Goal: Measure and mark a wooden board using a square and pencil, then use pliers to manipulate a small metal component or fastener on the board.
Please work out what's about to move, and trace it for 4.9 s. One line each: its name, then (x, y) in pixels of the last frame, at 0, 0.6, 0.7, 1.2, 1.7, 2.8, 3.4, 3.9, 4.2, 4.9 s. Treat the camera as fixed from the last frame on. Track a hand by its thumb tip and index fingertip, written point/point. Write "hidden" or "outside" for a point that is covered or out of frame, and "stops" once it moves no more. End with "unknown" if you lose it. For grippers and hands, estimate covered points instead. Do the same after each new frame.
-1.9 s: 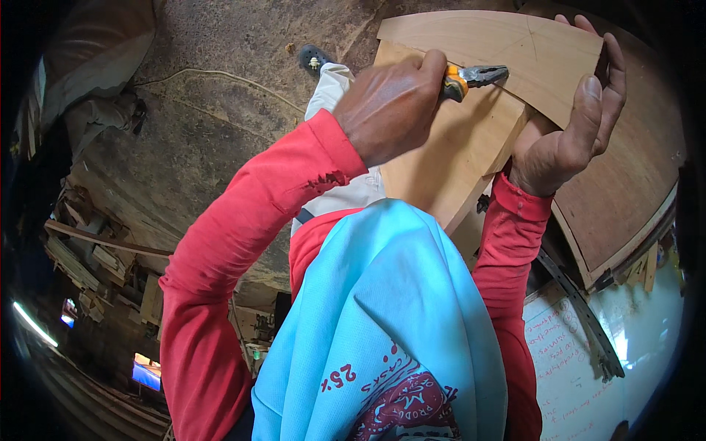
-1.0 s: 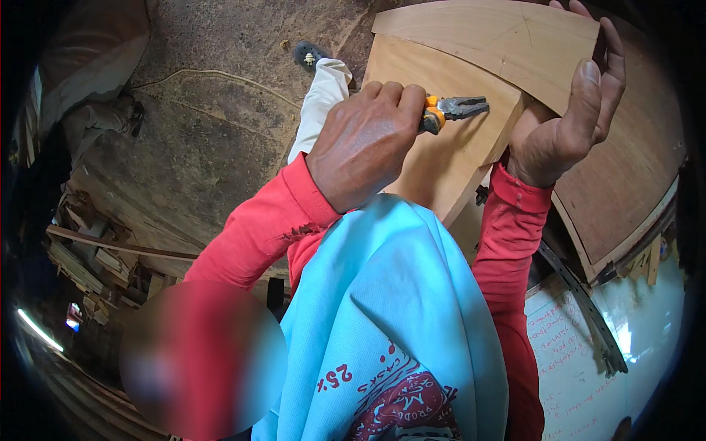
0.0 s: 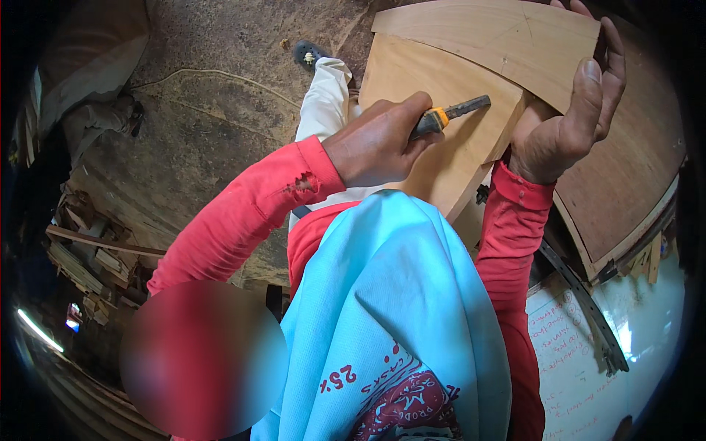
pliers with orange and black handles: (436, 119) (427, 108) (425, 100) (438, 88) (432, 111) (434, 130) (433, 103) (442, 89) (446, 91) (437, 125)
left hand: (431, 140)/(420, 125) (399, 118)/(405, 101) (392, 103)/(402, 85) (403, 83)/(409, 63) (415, 128)/(414, 107) (441, 158)/(440, 166) (402, 110)/(411, 91) (406, 87)/(415, 66) (407, 84)/(417, 66) (446, 153)/(435, 157)

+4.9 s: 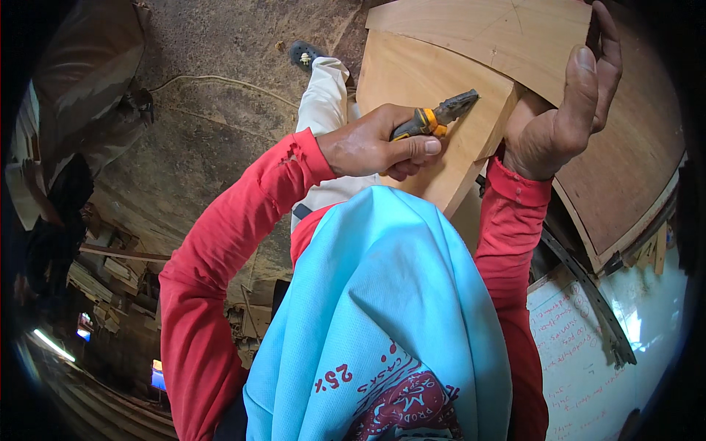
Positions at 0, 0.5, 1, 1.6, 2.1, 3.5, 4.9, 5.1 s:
pliers with orange and black handles: (431, 121) (418, 102) (427, 87) (416, 105) (420, 86) (415, 104) (368, 94) (399, 94)
left hand: (441, 150)/(431, 153) (394, 111)/(401, 85) (393, 91)/(404, 67) (403, 124)/(406, 97) (383, 88)/(401, 60) (388, 113)/(399, 87) (352, 111)/(355, 98) (370, 101)/(374, 89)

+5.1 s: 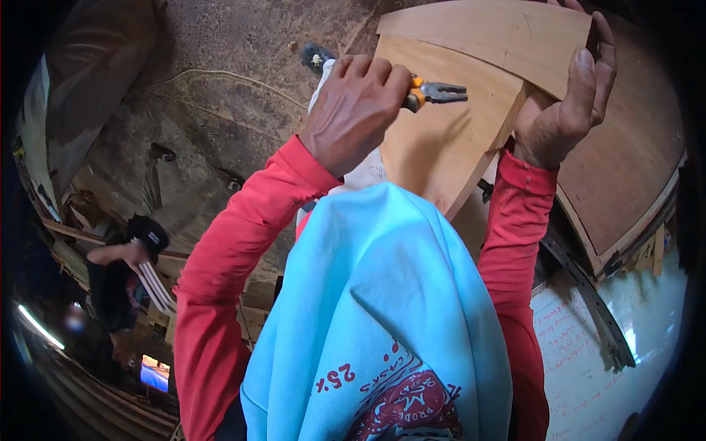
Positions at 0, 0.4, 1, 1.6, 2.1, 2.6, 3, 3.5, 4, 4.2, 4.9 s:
pliers with orange and black handles: (417, 93) (440, 83) (428, 98) (436, 104) (429, 110) (433, 81) (440, 77) (438, 86) (436, 132) (414, 129) (431, 128)
wooden board assembly with plywood strip: (468, 85) (467, 84) (466, 82) (453, 80) (460, 85) (457, 79) (464, 81) (461, 77) (460, 76) (468, 82) (471, 89)
left hand: (388, 97)/(393, 86) (403, 78)/(418, 59) (401, 105)/(404, 90) (420, 123)/(413, 106) (444, 132)/(433, 145) (396, 85)/(408, 67) (416, 68)/(416, 45) (408, 90)/(408, 74) (428, 153)/(424, 141) (408, 148)/(406, 127) (402, 132)/(410, 112)

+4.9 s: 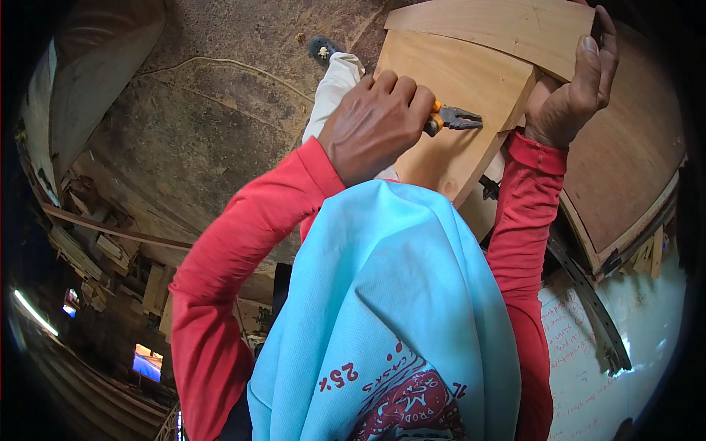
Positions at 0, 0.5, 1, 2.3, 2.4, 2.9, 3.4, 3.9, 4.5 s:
pliers with orange and black handles: (437, 116) (436, 119) (470, 20) (421, 18) outside hidden outside outside outside
wooden board assembly with plywood strip: (478, 77) (486, 78) (473, 70) (473, 36) (468, 31) (430, 29) (401, 46) (457, 74) (480, 35)
left hand: (408, 118)/(418, 99) (422, 128)/(422, 110) (465, 45)/(468, 26) (439, 40)/(437, 32) outside outside outside outside outside
right hand: (597, 41)/(605, 7) (625, 82)/(616, 25) (586, 45)/(596, 15) (453, 94)/(490, 63) (439, 84)/(480, 48) (366, 77)/(397, 18) (350, 94)/(348, 37) (428, 107)/(417, 57) (482, 69)/(491, 48)

